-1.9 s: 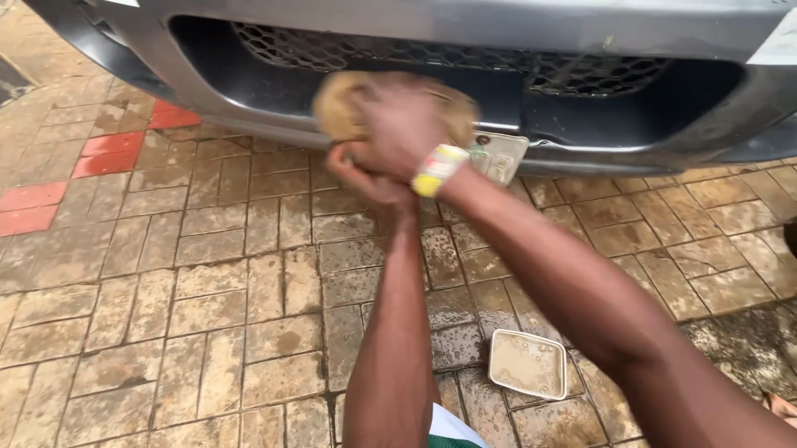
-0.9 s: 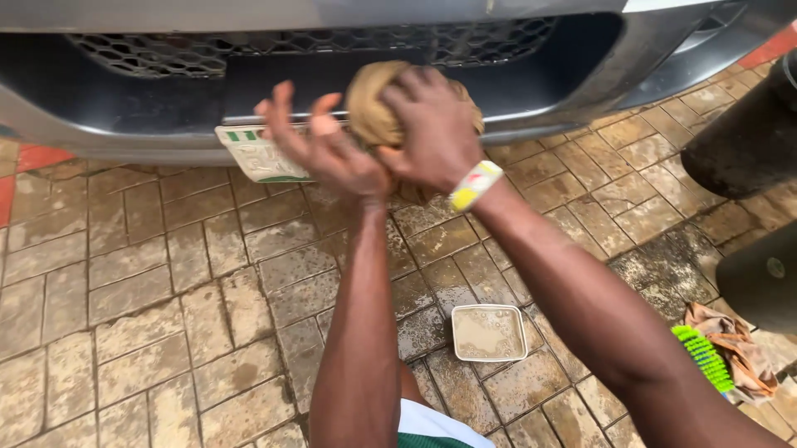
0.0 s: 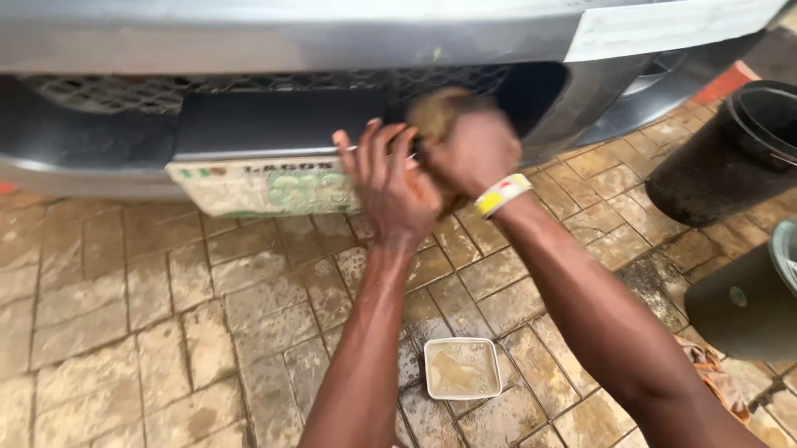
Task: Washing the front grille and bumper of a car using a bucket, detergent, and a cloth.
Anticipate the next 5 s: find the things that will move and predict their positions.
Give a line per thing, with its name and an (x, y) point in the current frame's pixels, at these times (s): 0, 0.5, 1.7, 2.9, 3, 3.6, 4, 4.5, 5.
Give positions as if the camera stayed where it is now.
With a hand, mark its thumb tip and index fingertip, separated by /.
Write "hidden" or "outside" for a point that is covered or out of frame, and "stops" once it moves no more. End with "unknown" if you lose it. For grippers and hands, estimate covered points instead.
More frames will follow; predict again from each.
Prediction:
tan washing cloth: (448, 127) (454, 137) (397, 127) (451, 158) (424, 171) (376, 146) (181, 160) (86, 164) (78, 153)
left hand: (413, 170)/(411, 134) (350, 165)/(339, 124) (296, 146)/(288, 131) (305, 146)/(287, 126) (310, 147)/(293, 123) (269, 181)/(271, 157) (136, 203)/(139, 179) (172, 174)/(79, 149) (110, 109)/(92, 83)
right hand: (417, 146)/(440, 114) (405, 45)/(476, 39) (385, 115)/(426, 92) (436, 188)/(471, 151) (415, 206)/(451, 167) (398, 136)/(416, 131) (162, 141)/(172, 138) (140, 157)/(163, 144) (156, 143)/(183, 129)

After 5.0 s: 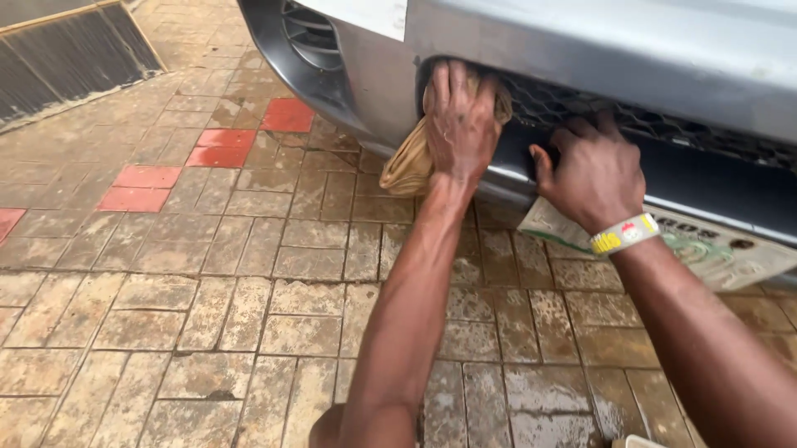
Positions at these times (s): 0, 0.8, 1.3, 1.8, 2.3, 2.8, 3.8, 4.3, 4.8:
tan washing cloth: (436, 134) (459, 122) (420, 96) (410, 153) (444, 186) (346, 141) (411, 176) (523, 240) (618, 251)
left hand: (480, 107)/(484, 83) (464, 147)/(454, 103) (391, 76)/(357, 67) (401, 145)/(357, 147) (460, 185)/(426, 193) (365, 140)/(339, 151) (471, 167)/(476, 159) (560, 226)/(524, 207) (682, 238)/(670, 205)
right hand: (533, 152)/(558, 147) (550, 150)/(564, 148) (549, 150)/(565, 155) (552, 150)/(565, 158) (550, 156)/(562, 160) (542, 155)/(566, 165) (555, 150)/(561, 153) (707, 210)/(704, 204) (763, 231)/(763, 211)

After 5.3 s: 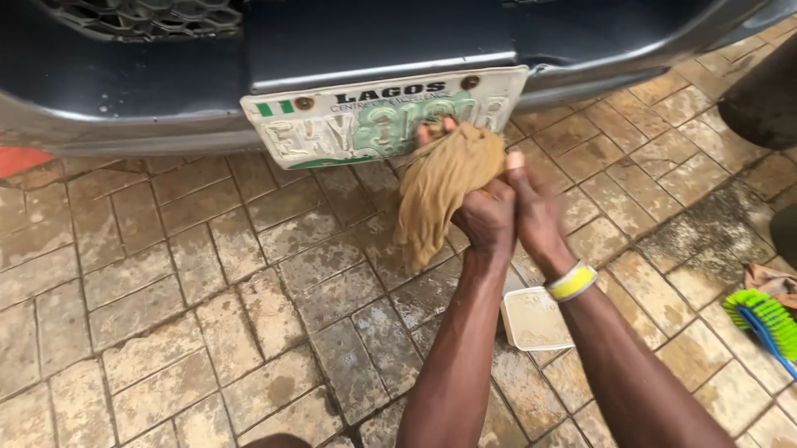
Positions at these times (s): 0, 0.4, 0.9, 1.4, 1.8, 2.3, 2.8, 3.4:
tan washing cloth: (446, 180) (502, 136) (473, 135) (574, 95) (608, 99) (720, 56) outside outside
left hand: (491, 147)/(449, 124) (519, 202)/(510, 178) (441, 112)/(433, 91) (540, 63)/(547, 31) (580, 72)/(550, 60) (589, 87)/(567, 64) (737, 27)/(694, 2) outside
right hand: (514, 164)/(498, 168) (532, 128)/(511, 116) (443, 152)/(506, 129) (562, 108)/(587, 92) (655, 85)/(663, 109) (776, 18)/(754, 34) outside outside

